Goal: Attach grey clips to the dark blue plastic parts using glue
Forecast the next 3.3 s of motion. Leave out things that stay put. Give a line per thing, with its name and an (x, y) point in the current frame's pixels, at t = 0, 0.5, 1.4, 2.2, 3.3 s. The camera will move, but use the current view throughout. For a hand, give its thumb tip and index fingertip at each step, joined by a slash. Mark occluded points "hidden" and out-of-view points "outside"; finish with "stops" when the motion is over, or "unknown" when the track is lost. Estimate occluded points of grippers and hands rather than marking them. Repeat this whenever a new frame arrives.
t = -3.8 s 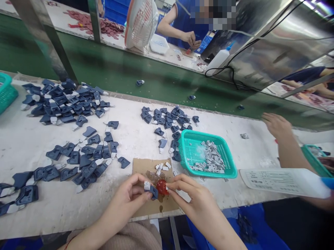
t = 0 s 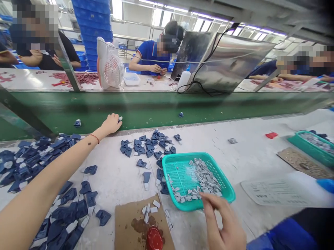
dark blue plastic part: (120, 119) (125, 141) (148, 240) outside (114, 249)
small grey clip: hidden hidden (170, 227) outside (150, 241)
left hand: (121, 122)/(119, 118) (135, 142)/(133, 143) (166, 248)/(167, 229) outside (116, 249)/(124, 233)

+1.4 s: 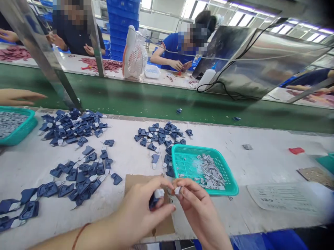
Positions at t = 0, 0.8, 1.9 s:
dark blue plastic part: (156, 198) (138, 232) (124, 199)
small grey clip: (177, 190) (151, 223) (155, 203)
left hand: (172, 202)/(174, 192) (144, 225)/(153, 225) (129, 199)/(134, 193)
right hand: (181, 186)/(178, 185) (155, 228)/(150, 218) (158, 204)/(156, 208)

